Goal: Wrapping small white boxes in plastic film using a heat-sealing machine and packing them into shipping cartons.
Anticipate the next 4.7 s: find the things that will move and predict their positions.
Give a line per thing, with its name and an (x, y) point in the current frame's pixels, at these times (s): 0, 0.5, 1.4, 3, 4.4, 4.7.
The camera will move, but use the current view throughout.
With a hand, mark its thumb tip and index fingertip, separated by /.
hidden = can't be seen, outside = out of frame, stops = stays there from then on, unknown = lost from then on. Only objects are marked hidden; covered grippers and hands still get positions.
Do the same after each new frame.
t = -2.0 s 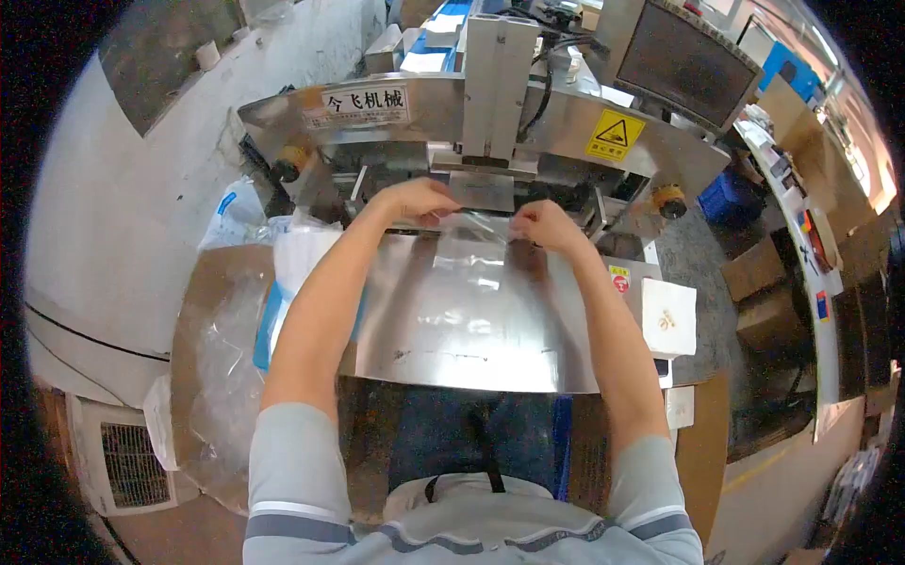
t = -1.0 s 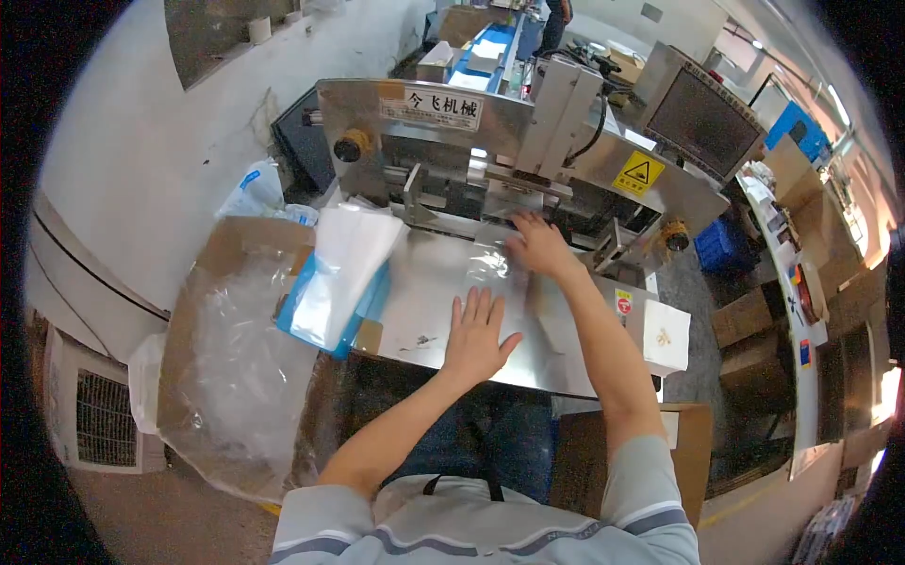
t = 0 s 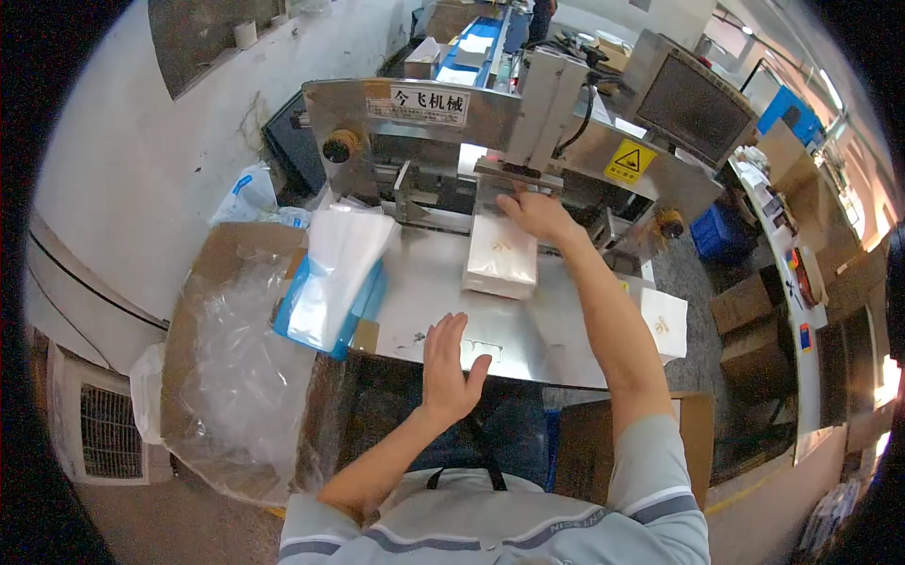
clear plastic bag: (502, 254) (501, 255) (519, 321) hidden hidden hidden
white napkin stack with gold logo: (502, 256) (502, 256) (519, 327) hidden hidden hidden
clear plastic bag: hidden hidden hidden hidden (513, 379) (506, 416)
left hand: (491, 358)/(467, 320) (453, 287)/(445, 273) (475, 256)/(480, 263) (288, 246)/(284, 230) (511, 388)/(524, 363) (481, 427)/(478, 419)
right hand: (506, 202)/(522, 198) (547, 277)/(551, 263) (541, 332)/(563, 293) (667, 438)/(672, 434) (523, 395)/(529, 387) (535, 433)/(538, 428)

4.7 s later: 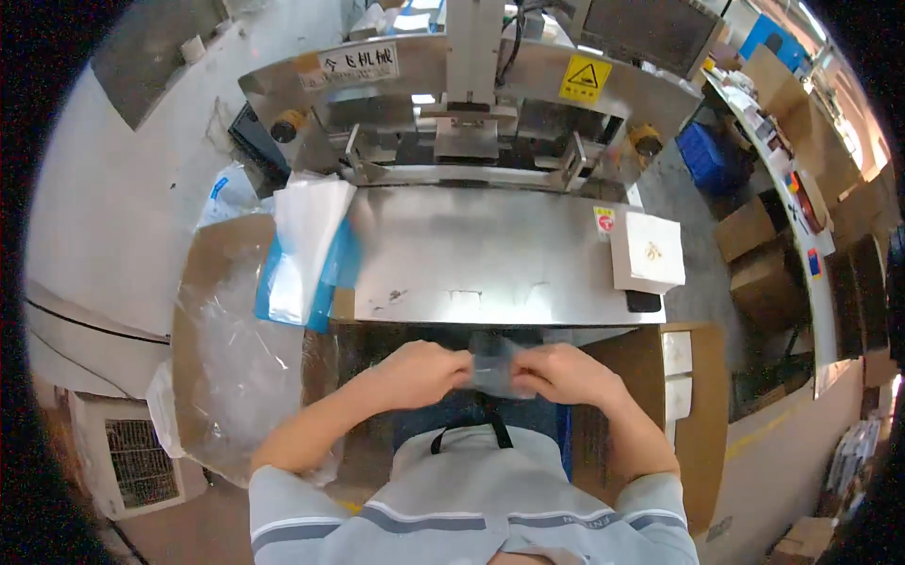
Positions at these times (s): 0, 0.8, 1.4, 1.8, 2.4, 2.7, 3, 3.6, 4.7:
clear plastic bag: (492, 367) (472, 248) (467, 221) (464, 192) (461, 202) (462, 198) (471, 202) stops
left hand: (466, 382)/(464, 374) (449, 212)/(445, 211) (441, 191)/(435, 192) (453, 152)/(442, 150) (496, 277)/(465, 242) (495, 277)/(465, 245) (495, 286)/(464, 256) (491, 325)/(449, 274) (444, 183)/(446, 199)
right hand: (525, 382)/(528, 377) (513, 224)/(513, 223) (511, 198)/(512, 200) (497, 154)/(502, 156) (482, 183)/(482, 150) (480, 182)/(480, 149) (481, 166)/(481, 138) (477, 145)/(490, 138) (492, 209)/(504, 194)

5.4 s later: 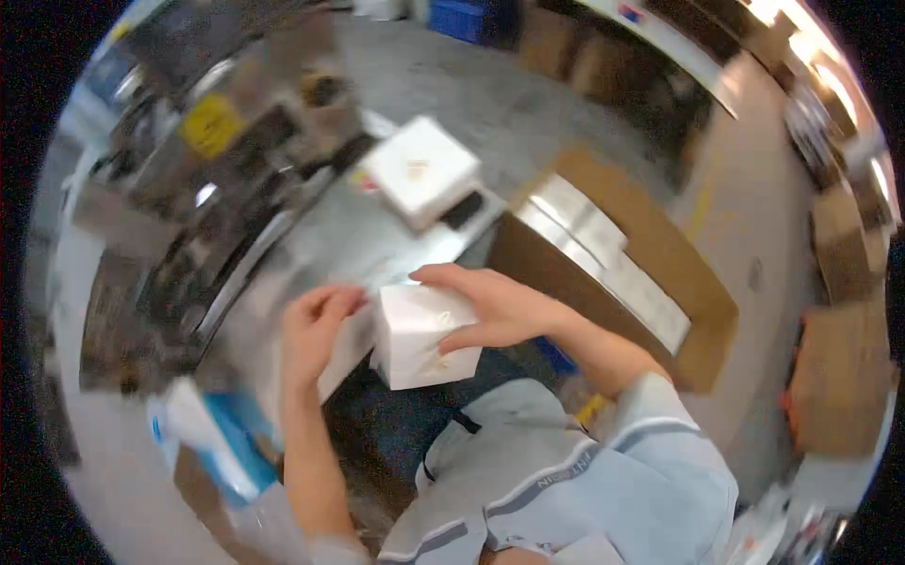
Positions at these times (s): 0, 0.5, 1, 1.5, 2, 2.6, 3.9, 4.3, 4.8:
clear plastic bag: (427, 335) (626, 303) hidden hidden hidden hidden hidden hidden hidden
white napkin stack with gold logo: (427, 335) (625, 304) hidden hidden hidden hidden hidden hidden hidden
clear plastic bag: hidden hidden hidden (224, 440) (310, 389) (358, 394) (297, 323) (275, 276) (254, 301)
left hand: (348, 298)/(359, 297) (203, 450)/(207, 437) (207, 507)/(201, 494) (192, 437)/(193, 437) (295, 408)/(296, 392) (363, 410)/(346, 391) (264, 328)/(265, 325) (235, 259)/(233, 265) (321, 326)/(284, 319)
right hand: (453, 345)/(427, 270) (639, 297)/(637, 292) (603, 240)/(601, 233) (524, 207)/(515, 189) (330, 374)/(310, 348) (384, 393)/(380, 384) (302, 272)/(306, 269) (267, 214)/(270, 208) (259, 269)/(244, 246)

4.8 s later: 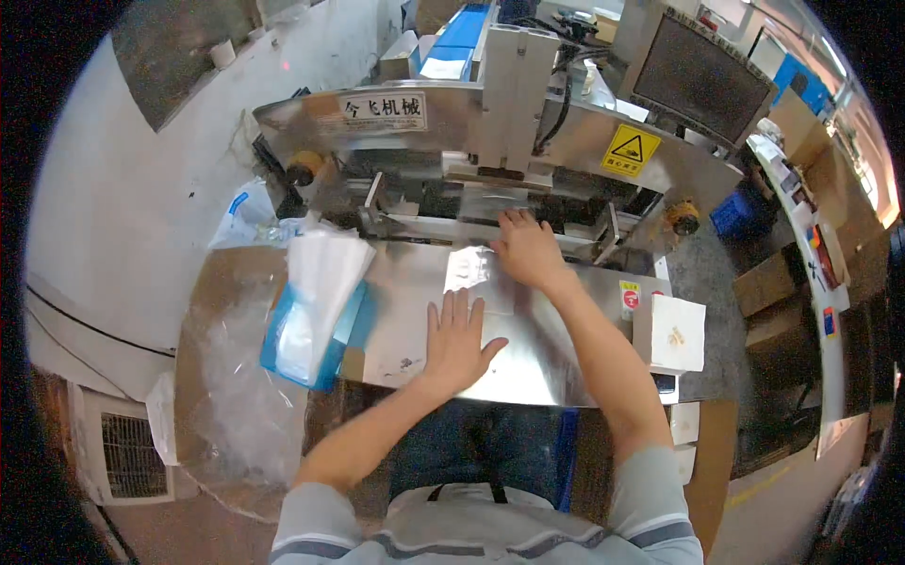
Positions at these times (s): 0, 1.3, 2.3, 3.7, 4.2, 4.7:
clear plastic bag: (475, 258) (493, 253) (491, 263) (509, 361) (500, 371) (513, 362)
white napkin stack with gold logo: hidden (485, 261) (491, 264) (512, 364) (502, 377) (514, 370)
left hand: (503, 335)/(482, 297) (470, 336)/(426, 305) (465, 242)/(461, 243) (504, 377)/(503, 356) (501, 389)/(470, 318) (514, 377)/(462, 323)
right hand: (501, 244)/(507, 216) (486, 208)/(503, 189) (518, 261)/(543, 251) (519, 389)/(547, 328) (520, 389)/(549, 335) (528, 373)/(549, 337)

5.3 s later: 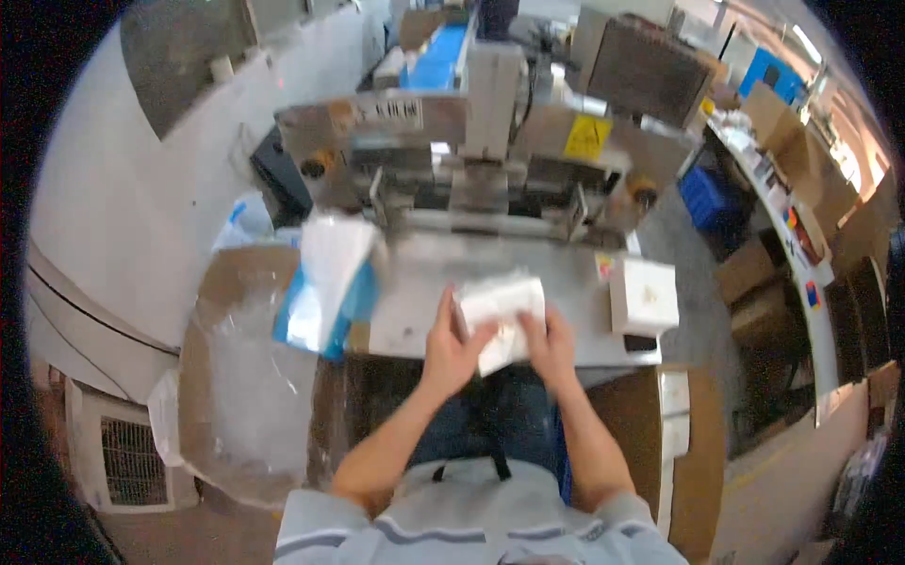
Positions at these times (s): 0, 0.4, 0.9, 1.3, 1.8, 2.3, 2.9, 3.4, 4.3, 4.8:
clear plastic bag: (501, 316) (485, 314) (325, 334) (172, 347) hidden hidden hidden hidden hidden hidden
white napkin stack with gold logo: (501, 321) (488, 315) (464, 326) (493, 283) (462, 365) (485, 372) (405, 168) outside (442, 93) (436, 76)
left hand: (498, 329)/(460, 290) (459, 315)/(458, 291) (451, 338)/(416, 289) (161, 335)/(162, 322) (275, 349)/(302, 331) (469, 368)/(441, 314) (397, 191)/(368, 143) (360, 83)/(344, 76) (362, 106)/(356, 100) (361, 107)/(351, 105)
right hand: (532, 317)/(531, 311) (525, 326)/(528, 314) (488, 352)/(502, 295) (526, 319)/(522, 276) (509, 369)/(488, 335) (509, 379)/(516, 327) (428, 193)/(486, 178) outside (445, 92)/(452, 100) (415, 9)/(424, 10)

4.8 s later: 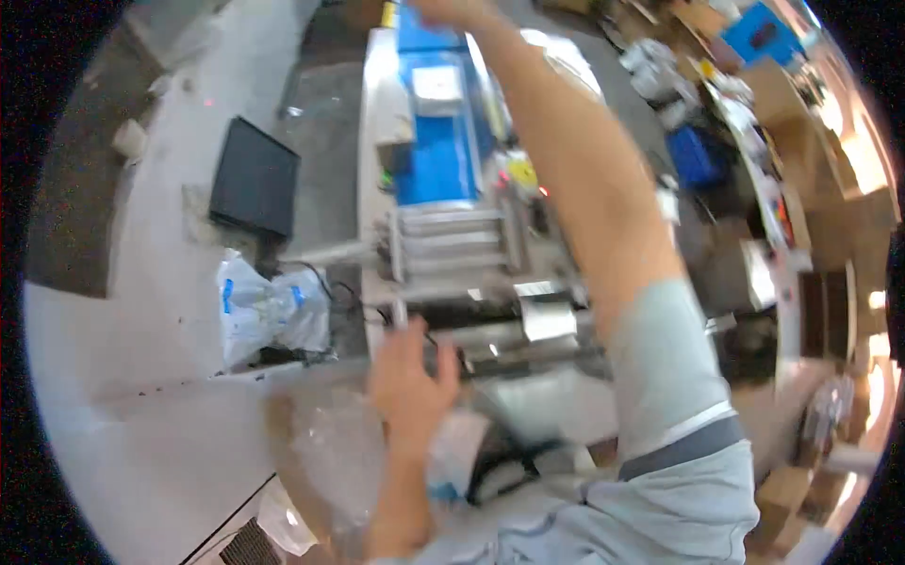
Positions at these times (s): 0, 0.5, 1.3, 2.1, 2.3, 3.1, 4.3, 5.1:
white napkin stack with gold logo: (663, 387) (663, 387) (648, 389) (660, 417) (643, 428) (487, 24) (432, 138) (444, 136)
left hand: (453, 345)/(424, 326) (479, 446)/(472, 423) (644, 388)/(629, 366) (652, 402)/(648, 394) (647, 425)/(630, 398) (457, 346)/(400, 311) (447, 345)/(421, 326) (411, 429)/(401, 426)
right hand: (417, 9)/(427, 4) (817, 394)/(807, 367) (657, 393)/(661, 377) (676, 423)/(664, 403) (680, 423)/(664, 406) (556, 62)/(550, 53) (445, 129)/(433, 134) (593, 398)/(595, 391)

